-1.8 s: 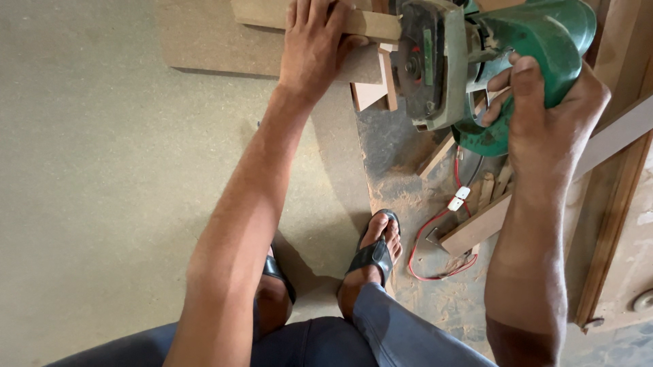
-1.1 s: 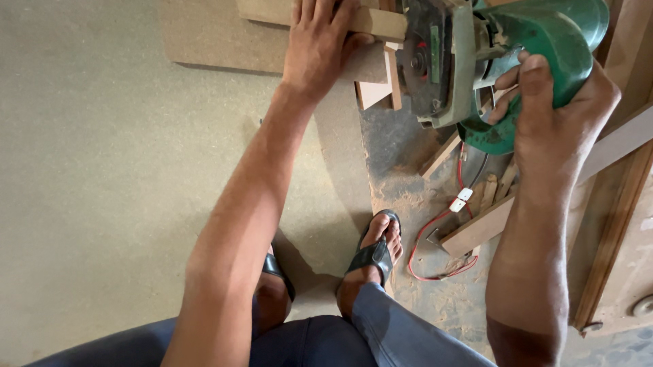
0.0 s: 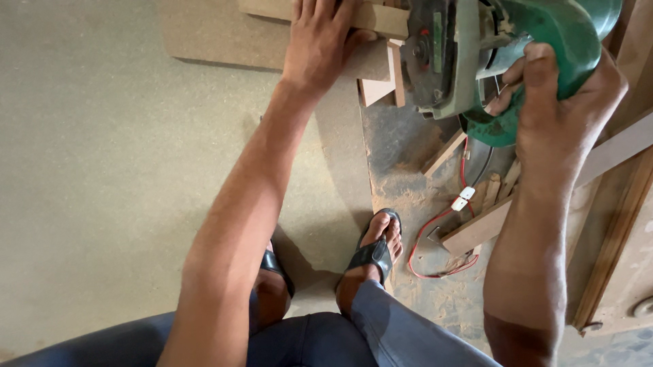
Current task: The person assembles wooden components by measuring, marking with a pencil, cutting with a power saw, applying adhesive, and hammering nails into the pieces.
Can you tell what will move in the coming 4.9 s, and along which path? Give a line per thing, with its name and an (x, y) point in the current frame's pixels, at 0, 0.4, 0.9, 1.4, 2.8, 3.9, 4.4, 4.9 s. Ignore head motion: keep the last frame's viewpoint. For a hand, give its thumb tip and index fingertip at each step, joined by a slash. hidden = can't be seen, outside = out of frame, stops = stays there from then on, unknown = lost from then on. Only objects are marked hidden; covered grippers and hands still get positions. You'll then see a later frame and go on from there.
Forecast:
green circular power saw: (505, 56) (506, 52) (504, 47) (502, 40) (455, 136) (450, 129) (467, 71) (467, 71)
narrow wooden strip: (324, 10) (321, 11) (319, 7) (318, 7) outside outside outside outside
square MDF board: (253, 36) (253, 36) (253, 36) (253, 36) (253, 36) (253, 36) (253, 36) outside
left hand: (374, 36)/outside (374, 36)/outside (372, 33)/outside (370, 34)/outside outside (306, 20)/outside outside unknown
right hand: (537, 47)/(519, 65) (540, 42)/(520, 59) (538, 37)/(522, 54) (528, 24)/(513, 45) (495, 150)/(479, 148) (492, 150)/(482, 149) (519, 162)/(525, 158) (311, 32)/outside

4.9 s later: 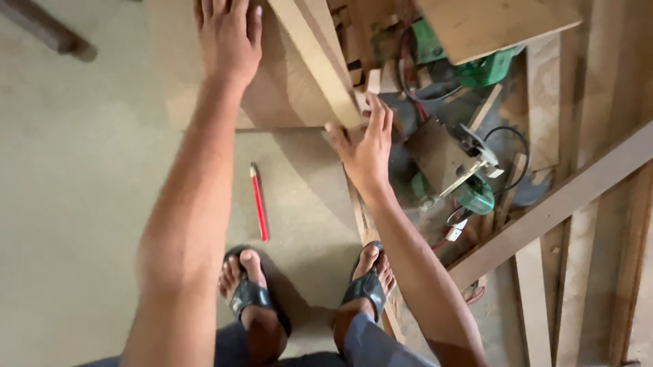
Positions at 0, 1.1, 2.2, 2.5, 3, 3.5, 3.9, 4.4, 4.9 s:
narrow wooden strip: (316, 56) (279, 72) (281, 65) (287, 66) (285, 68) (287, 71) (285, 74) (275, 75) (286, 82)
square MDF board: (260, 56) (254, 140) (261, 132) (264, 136) (263, 133) (261, 133) (262, 137) (254, 137) (262, 142)
right hand: (333, 125)/(369, 93) (350, 94)/(357, 81) (350, 73)/(361, 60) (347, 84)/(354, 84) (340, 85)/(350, 68) (340, 87)/(343, 72) (340, 84)/(341, 74) (334, 87)/(339, 69) (338, 92)/(344, 65)

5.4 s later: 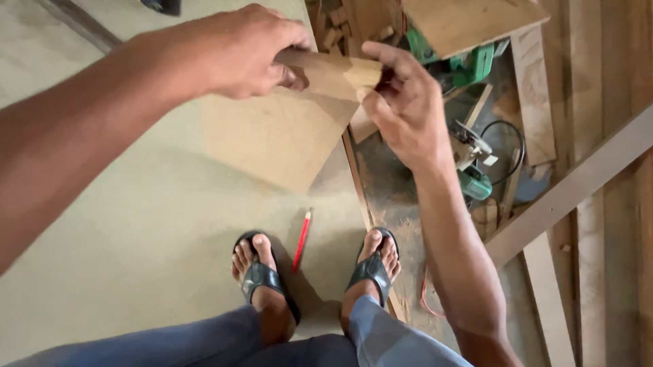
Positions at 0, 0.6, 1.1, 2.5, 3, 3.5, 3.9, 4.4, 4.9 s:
narrow wooden strip: (316, 71) (215, 198) (201, 224) (191, 204) (229, 192) (228, 161) (222, 159) (218, 157) (205, 153)
square MDF board: (286, 122) (223, 145) (214, 173) (188, 180) (205, 211) (206, 193) (203, 198) (202, 199) (188, 197)
left hand: (296, 89)/(297, 60) (223, 195)/(224, 190) (202, 226)/(192, 203) (101, 157)/(97, 127) (115, 145)/(108, 124) (131, 90)/(126, 79) (119, 82)/(119, 68) (111, 83)/(117, 73) (99, 80)/(101, 66)
right hand: (361, 96)/(368, 50) (301, 234)/(281, 228) (273, 254)/(259, 258) (269, 246)/(256, 239) (307, 244)/(329, 225) (296, 218)/(300, 218) (291, 217)/(309, 206) (283, 222)/(303, 213) (272, 227)/(290, 214)

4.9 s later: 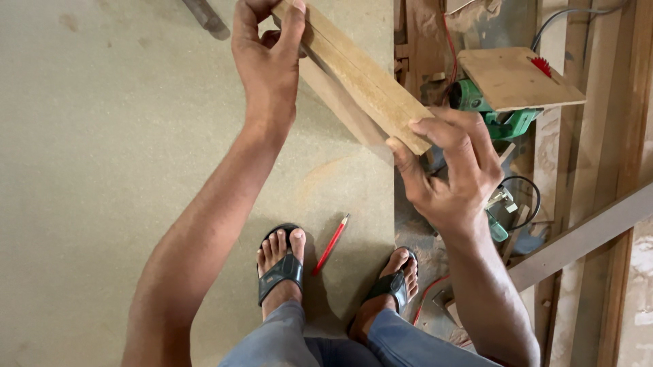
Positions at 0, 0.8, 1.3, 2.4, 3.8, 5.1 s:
narrow wooden strip: (355, 76) (396, 62) (314, 148) (114, 216) (133, 207) (140, 207)
square MDF board: (345, 97) (352, 96) (352, 96) (28, 228) outside (9, 224)
left hand: (297, 6)/(288, 1) (280, 21)/outside (302, 195)/(308, 214) (168, 232)/(128, 225) (127, 247)/(95, 248) (129, 247)/(109, 247)
right hand: (388, 142)/(419, 125) (442, 128)/(472, 90) (352, 196)/(350, 181) (193, 189)/(165, 165) (174, 177)/(156, 168) (178, 176)/(164, 175)

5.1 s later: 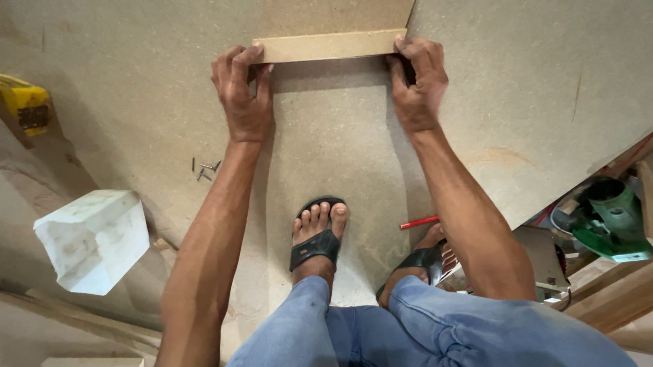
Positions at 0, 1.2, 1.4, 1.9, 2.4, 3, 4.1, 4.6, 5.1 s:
narrow wooden strip: (329, 46) (330, 46) (329, 45) (335, 52) outside hidden (425, 48) (325, 79) (340, 24)
square MDF board: (337, 15) (337, 10) (336, 7) (341, 6) outside outside outside (324, 1) outside
left hand: (269, 66)/(260, 51) (271, 66)/(259, 49) (277, 67)/(256, 46) (254, 36)/(270, 58) outside (266, 25)/(301, 5) (229, 75)/(302, 72) (230, 49)/(272, 52) (297, 87)/(265, 42)
right hand: (392, 58)/(393, 48) (392, 57)/(397, 50) (385, 60)/(394, 45) (375, 64)/(400, 18) (419, 31)/(449, 16) (487, 26)/(511, 21) (420, 72)/(444, 52) (385, 62)/(393, 30) (399, 45)/(415, 2)

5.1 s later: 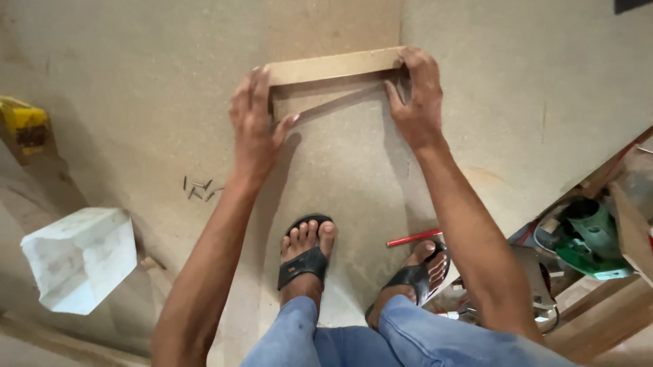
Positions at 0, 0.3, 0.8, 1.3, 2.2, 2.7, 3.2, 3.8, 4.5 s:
narrow wooden strip: (335, 65) (334, 78) (329, 67) (329, 60) (331, 61) (334, 58) (339, 59) (332, 70) (324, 74)
square MDF board: (335, 29) (333, 40) (335, 36) (335, 29) (335, 34) (338, 34) (350, 16) (342, 15) (335, 16)
left hand: (293, 118)/(266, 78) (292, 119)/(273, 92) (273, 92)/(268, 74) (273, 84)/(268, 67) (274, 83)/(268, 65) (275, 81)/(270, 63) (279, 84)/(273, 66) (271, 94)/(270, 75) (274, 94)/(273, 77)
right hand: (387, 85)/(402, 51) (391, 77)/(394, 56) (392, 74)/(391, 63) (390, 68)/(391, 57) (388, 67)/(390, 58) (388, 69)/(396, 56) (396, 75)/(403, 55) (370, 100)/(401, 58) (416, 167)/(436, 137)

